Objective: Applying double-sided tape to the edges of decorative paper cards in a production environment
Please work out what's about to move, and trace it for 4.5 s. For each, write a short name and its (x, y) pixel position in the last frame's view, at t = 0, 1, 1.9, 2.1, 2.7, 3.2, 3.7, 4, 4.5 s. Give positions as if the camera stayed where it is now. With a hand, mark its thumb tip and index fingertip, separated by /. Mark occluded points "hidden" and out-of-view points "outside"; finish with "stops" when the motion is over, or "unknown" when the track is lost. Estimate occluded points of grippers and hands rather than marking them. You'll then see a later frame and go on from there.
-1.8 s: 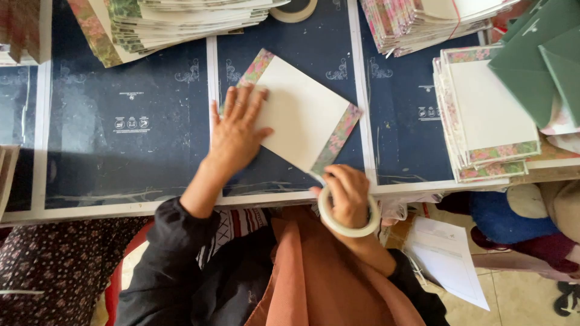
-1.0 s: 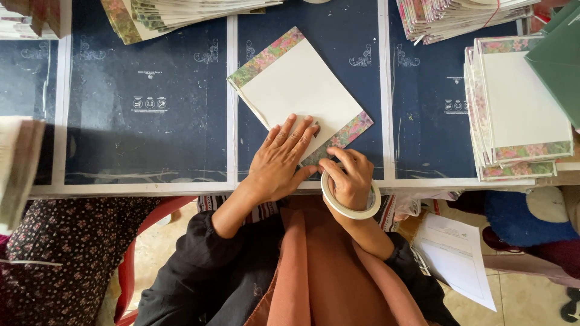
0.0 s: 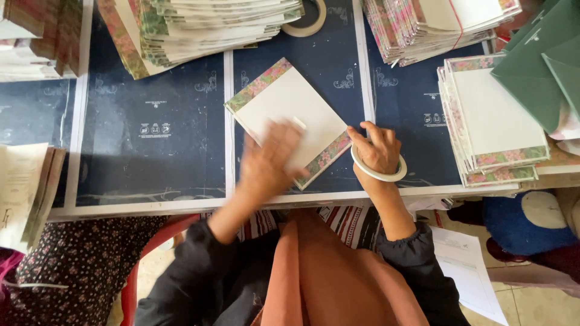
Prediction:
thin white double-sided tape roll: (378, 161) (354, 208) (426, 150) (426, 143) (335, 222) (350, 200) (392, 159) (403, 151) (396, 186)
white card with floral borders: (290, 123) (331, 130) (331, 127) (332, 127) (304, 118) stops
left hand: (313, 175)/(301, 128) (309, 186)/(311, 141) (319, 189)/(312, 142) (319, 189)/(315, 142) (308, 173)/(318, 142) (314, 182)/(312, 142) (312, 183)/(320, 142) (338, 170)/(359, 142) (345, 147)/(360, 126)
right hand: (362, 140)/(349, 131) (324, 187)/(321, 182) (395, 128)/(396, 129) (399, 121)/(398, 122) (295, 203)/(309, 192) (323, 173)/(322, 174) (369, 137)/(367, 136) (381, 130)/(383, 127) (365, 156)/(367, 154)

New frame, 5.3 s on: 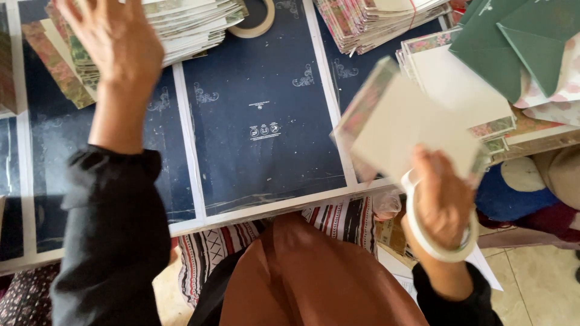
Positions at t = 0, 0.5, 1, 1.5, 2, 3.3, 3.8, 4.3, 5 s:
thin white double-sided tape roll: (440, 220) (462, 118) (356, 111) (296, 56) (307, 58) (370, 129) (367, 130) (362, 133) (315, 209)
white card with floral borders: (410, 134) (457, 90) stops
white card with floral borders: hidden hidden hidden hidden hidden (227, 142) (227, 142) (227, 142) (274, 147)
white card with floral borders: hidden hidden (218, 71) (231, 128) (231, 128) (227, 86) (118, 4) stops
wider tape roll with blue-green core: (249, 14) (249, 14) (249, 14) (249, 14) (267, 34) (288, 27) stops
left hand: (117, 28)/outside (77, 4)/outside (217, 133)/(239, 118) (222, 184)/(215, 166) (214, 176)/(200, 151) (169, 115)/(141, 91) unknown
right hand: (429, 157)/(420, 150) (405, 115)/(457, 61) (327, 111)/(333, 70) (277, 55)/(260, 12) (301, 63)/(271, 29) (340, 100)/(356, 77) (334, 100)/(352, 79) (328, 107)/(344, 86) (282, 200)/(277, 199)

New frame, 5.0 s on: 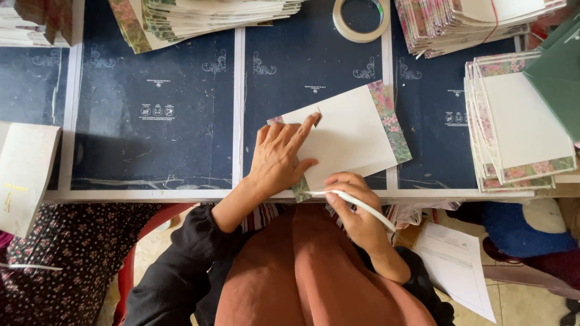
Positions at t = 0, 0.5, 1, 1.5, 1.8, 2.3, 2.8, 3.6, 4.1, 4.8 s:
thin white double-sided tape roll: (362, 209) (358, 212) (382, 218) (430, 186) (383, 214) (368, 211) (385, 195) (416, 165) (412, 168) (335, 226)
white card with floral borders: (340, 139) (342, 138) (343, 138) (349, 136) (349, 108) (336, 112) (334, 112) (337, 113) (332, 119) (343, 126)
left hand: (317, 164)/(312, 113) (314, 177)/(305, 122) (308, 208)/(319, 130) (307, 205)/(320, 132) (293, 134)/(296, 91) (326, 183)/(334, 132) (336, 183)/(332, 129) (316, 162)/(312, 104) (340, 179)/(357, 149) (307, 159)/(311, 128)
right hand: (329, 193)/(323, 191) (323, 200)/(316, 202) (347, 191)/(353, 180) (411, 150)/(411, 149) (354, 180)/(361, 180) (342, 180)/(343, 175) (359, 167)/(359, 163) (399, 137)/(389, 129) (398, 142)/(387, 131) (294, 209)/(310, 189)

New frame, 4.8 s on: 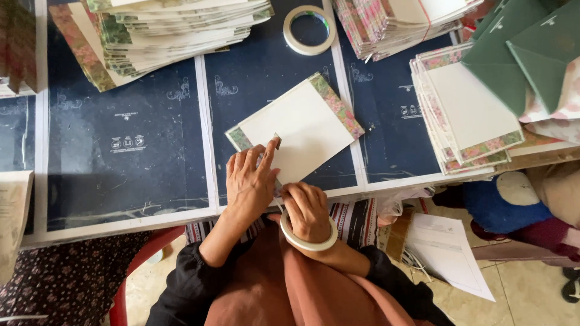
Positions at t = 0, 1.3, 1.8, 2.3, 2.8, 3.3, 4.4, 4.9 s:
thin white double-sided tape roll: (309, 227) (393, 153) (387, 175) (339, 219) (348, 195) (383, 153) (469, 237) (521, 176)
white card with floral borders: (295, 132) (294, 134) (291, 130) (280, 131) (279, 129) (281, 129) (385, 159) (471, 101)
left hand: (276, 168)/(274, 139) (277, 196)/(271, 145) (243, 185)/(265, 159) (294, 197)/(302, 152) (300, 196)/(301, 150) (317, 182)/(334, 150) (270, 128)/(258, 88) (135, 0)/outside
right hand: (267, 218)/(281, 197) (358, 133)/(358, 135) (354, 153)/(354, 149) (304, 195)/(306, 191) (322, 173)/(318, 173) (355, 135)/(358, 128) (433, 200)/(459, 196) (502, 138)/(535, 139)

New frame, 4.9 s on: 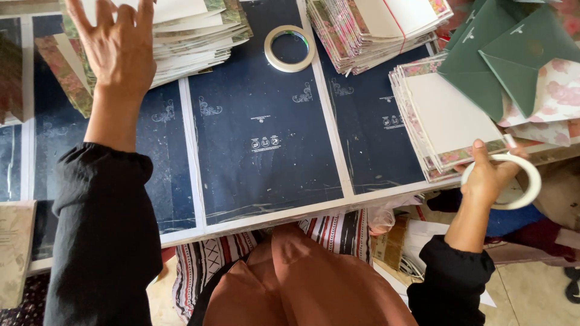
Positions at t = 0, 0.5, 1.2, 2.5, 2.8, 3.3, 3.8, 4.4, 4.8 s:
thin white double-sided tape roll: (503, 182) (443, 208) (333, 218) (400, 208) (388, 211) (315, 244) (320, 234) (363, 206) (301, 245)
white card with floral borders: (154, 11) (242, 125) (306, 169) (307, 165) (308, 161) (286, 144) (284, 143) (283, 144) (286, 150)
white card with floral borders: hidden (287, 130) (274, 108) stops
left hand: (118, 31)/outside (257, 161)/(275, 142) (277, 201)/(282, 157) (280, 225)/(271, 158) (278, 219)/(275, 157) (281, 192)/(284, 158) (280, 210)/(280, 162) (280, 207)/(280, 164) (265, 199)/(265, 161)
right hand: (482, 146)/(513, 145) (421, 167)/(464, 156) (305, 191)/(307, 177) (369, 181)/(370, 181) (369, 178)/(370, 177) (275, 225)/(284, 210) (290, 203)/(290, 200) (337, 179)/(338, 175) (263, 227)/(272, 215)

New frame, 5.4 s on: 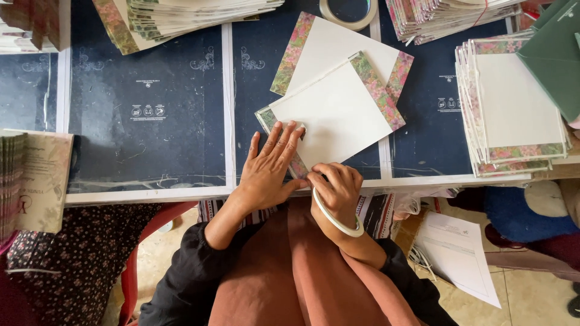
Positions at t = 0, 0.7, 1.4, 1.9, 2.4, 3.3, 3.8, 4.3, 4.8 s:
thin white double-sided tape roll: (338, 213) (418, 154) (348, 216) (351, 206) (400, 172) (389, 223) (539, 256) outside hidden
white card with floral borders: (330, 118) (328, 108) (319, 106) (318, 105) (318, 104) (343, 140) (514, 157) outside hidden
white card with floral borders: (340, 60) (340, 60) (340, 60) (340, 60) (340, 60) (340, 60) (354, 90) (351, 90) (365, 97)
left hand: (307, 186)/(300, 131) (285, 162)/(288, 114) (305, 171)/(302, 129) (311, 176)/(301, 128) (314, 177)/(328, 132) (314, 132)/(309, 72) (287, 92)/(278, 39) (284, 92)/(270, 41) (300, 112)/(289, 50)
right hand: (310, 177)/(309, 177) (393, 128)/(393, 125) (314, 187)/(320, 184) (326, 165)/(326, 167) (377, 141)/(378, 141) (363, 199)/(379, 174) (540, 206)/(565, 213) outside unknown

